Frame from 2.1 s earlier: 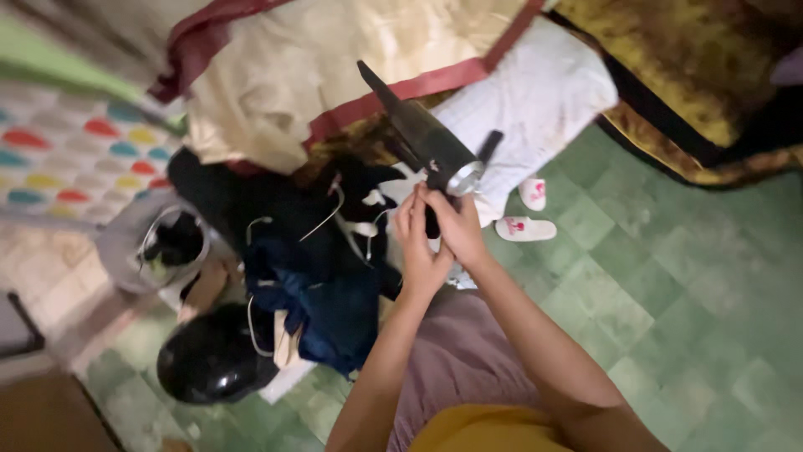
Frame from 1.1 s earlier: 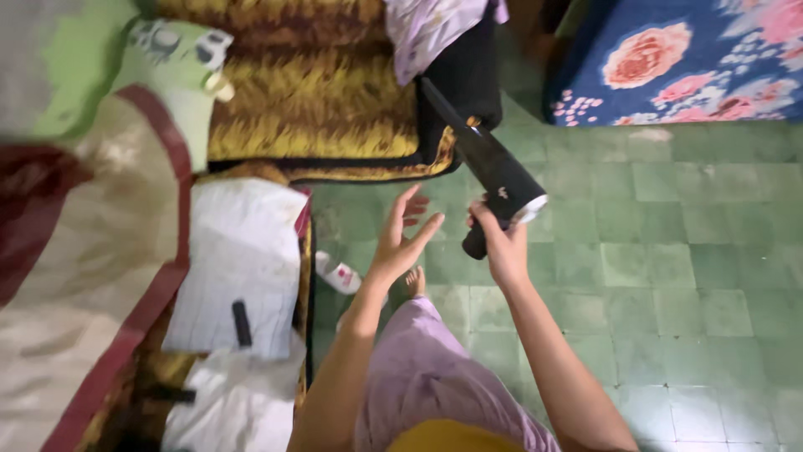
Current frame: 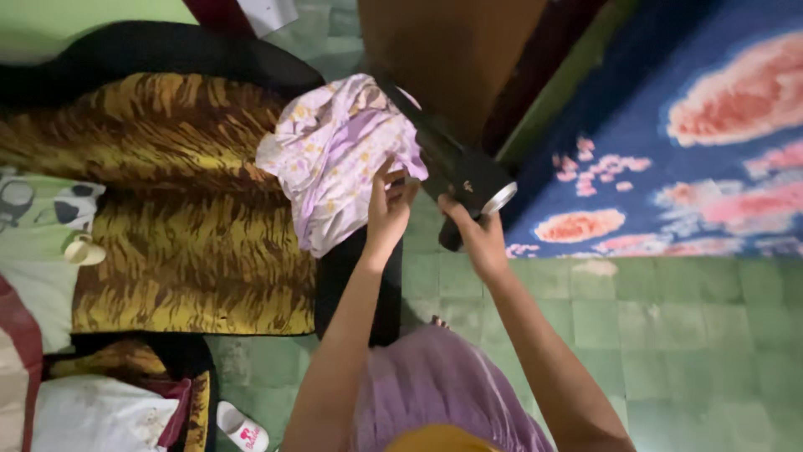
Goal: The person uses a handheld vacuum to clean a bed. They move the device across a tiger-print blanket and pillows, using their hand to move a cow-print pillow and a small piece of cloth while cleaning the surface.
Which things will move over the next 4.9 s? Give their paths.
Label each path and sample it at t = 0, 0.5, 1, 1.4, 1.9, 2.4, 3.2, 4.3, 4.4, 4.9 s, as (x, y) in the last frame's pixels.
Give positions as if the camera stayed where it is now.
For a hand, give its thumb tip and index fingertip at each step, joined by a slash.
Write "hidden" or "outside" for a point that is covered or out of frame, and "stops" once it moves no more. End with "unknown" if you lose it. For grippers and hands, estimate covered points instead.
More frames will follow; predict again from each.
black handheld vacuum: (459, 166) (443, 59) outside outside outside outside outside outside outside outside
lilac floral cloth: (336, 157) (354, 179) (367, 203) (348, 87) outside outside outside outside outside outside
left hand: (415, 188)/(392, 161) (368, 146)/(328, 112) (340, 137)/(329, 131) outside outside outside outside outside outside outside
right hand: (447, 204)/(450, 194) (441, 84)/(441, 77) (393, 10)/(399, 13) outside outside outside outside outside outside outside

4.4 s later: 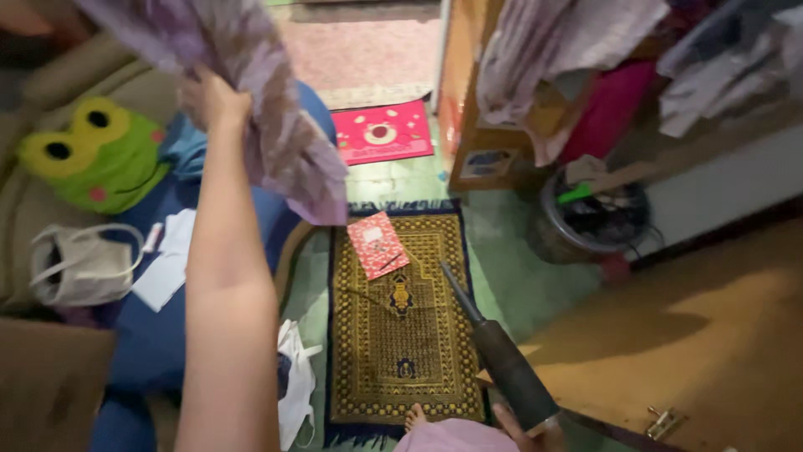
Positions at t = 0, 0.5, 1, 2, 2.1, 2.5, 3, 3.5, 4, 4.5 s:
black handheld vacuum: (509, 368) outside outside outside outside outside outside outside outside outside
lilac floral cloth: (257, 88) (280, 170) (280, 170) hidden hidden hidden hidden hidden hidden hidden
left hand: (252, 91)/(196, 50) (508, 411)/(502, 402) outside/(660, 438) outside outside outside outside outside outside outside
right hand: (499, 412)/(511, 390) outside/(594, 449) outside outside outside outside outside outside outside outside

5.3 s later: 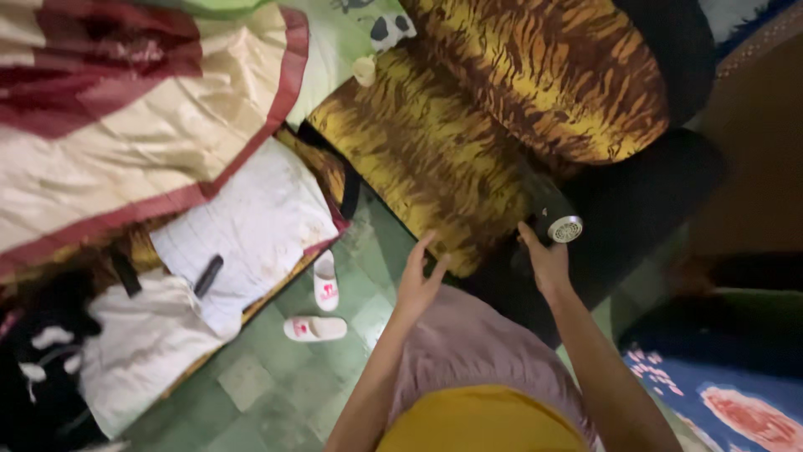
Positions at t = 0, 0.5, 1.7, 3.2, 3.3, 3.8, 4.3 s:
black handheld vacuum: (550, 203) (526, 74) (430, 95) (381, 135) (389, 135) (421, 97) (425, 97)
small pale yellow mug: (365, 70) (365, 70) (361, 75) (311, 161) stops
left hand: (446, 260)/(432, 236) (428, 96)/(425, 80) (369, 86)/(355, 65) (339, 130)/(321, 116) (348, 110)/(335, 98) (355, 82)/(346, 82) (363, 73)/(369, 83)
right hand: (521, 231)/(532, 221) (491, 100)/(518, 96) (421, 110)/(440, 111) (388, 147)/(400, 140) (397, 145)/(409, 141) (416, 116)/(435, 108) (429, 111)/(447, 110)

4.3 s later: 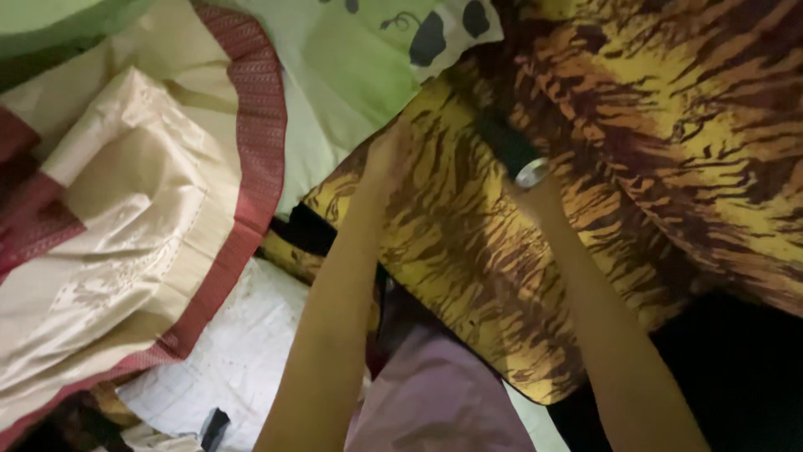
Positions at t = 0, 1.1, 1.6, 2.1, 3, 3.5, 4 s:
black handheld vacuum: (507, 144) (468, 110) (440, 69) (381, 98) (425, 57) (447, 74) (443, 53)
green cow-print pillow: (351, 75) (179, 33) (132, 64) (158, 61) (205, 56) (256, 29) (108, 95)
left hand: (400, 123)/(406, 123) outside outside unknown
right hand: (517, 179)/(546, 170) (477, 149)/(501, 139) (439, 121)/(458, 108) (395, 135)/(427, 112) (422, 101)/(452, 84) (461, 122)/(481, 108) (457, 96)/(476, 84)

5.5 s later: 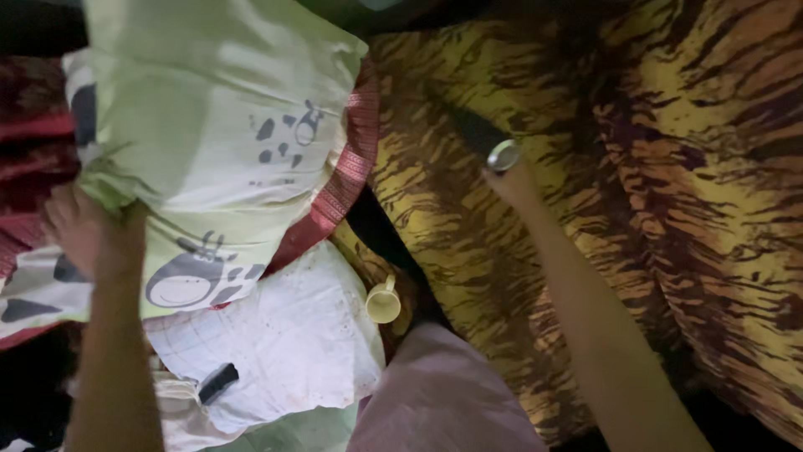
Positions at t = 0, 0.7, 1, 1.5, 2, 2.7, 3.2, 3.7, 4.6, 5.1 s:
black handheld vacuum: (478, 132) (419, 124) (432, 74) (451, 59) (487, 77) (562, 73) (556, 18) (572, 8) (569, 109) (565, 133)
left hand: (134, 206)/(97, 186) (378, 177)/(365, 145) (397, 127)/(380, 103) (412, 132)/(393, 107) (449, 126)/(432, 99) (499, 136)/(479, 107) (471, 124)/(450, 96) (508, 64)/(494, 34) (702, 229)/(706, 179) (615, 145)/(623, 39)
right hand: (485, 170)/(510, 145) (436, 152)/(450, 133) (438, 114)/(456, 89) (455, 95)/(476, 84) (494, 114)/(515, 95) (546, 112)/(581, 99) (537, 38)/(555, 27) (556, 8)/(575, 2) (527, 163)/(547, 159) (535, 159)/(550, 160)

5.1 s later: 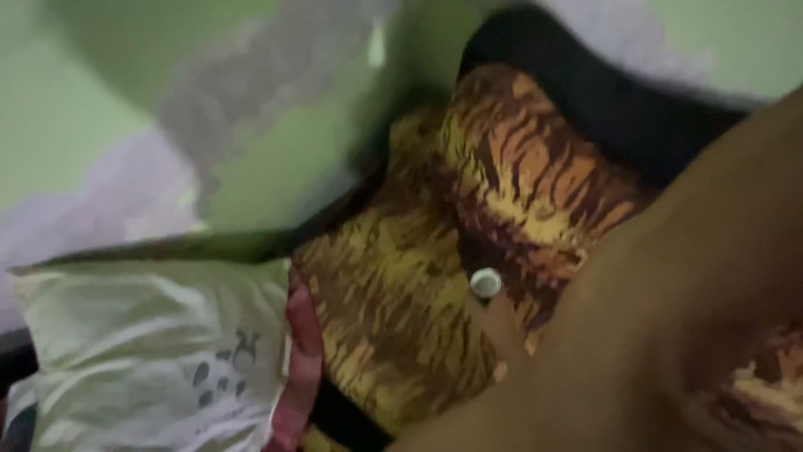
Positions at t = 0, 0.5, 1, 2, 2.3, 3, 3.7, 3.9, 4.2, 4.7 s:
black handheld vacuum: (478, 260) (490, 280) (502, 300) (579, 394) (616, 416) outside outside outside outside outside
left hand: (363, 355)/(343, 277) (532, 325)/(514, 243) (430, 334)/(410, 315) outside/(557, 421) outside outside outside outside outside outside
right hand: (464, 292)/(480, 285) (461, 302)/(476, 298) (486, 337)/(498, 339) (575, 433)/(591, 424) outside/(627, 443) outside outside outside outside outside

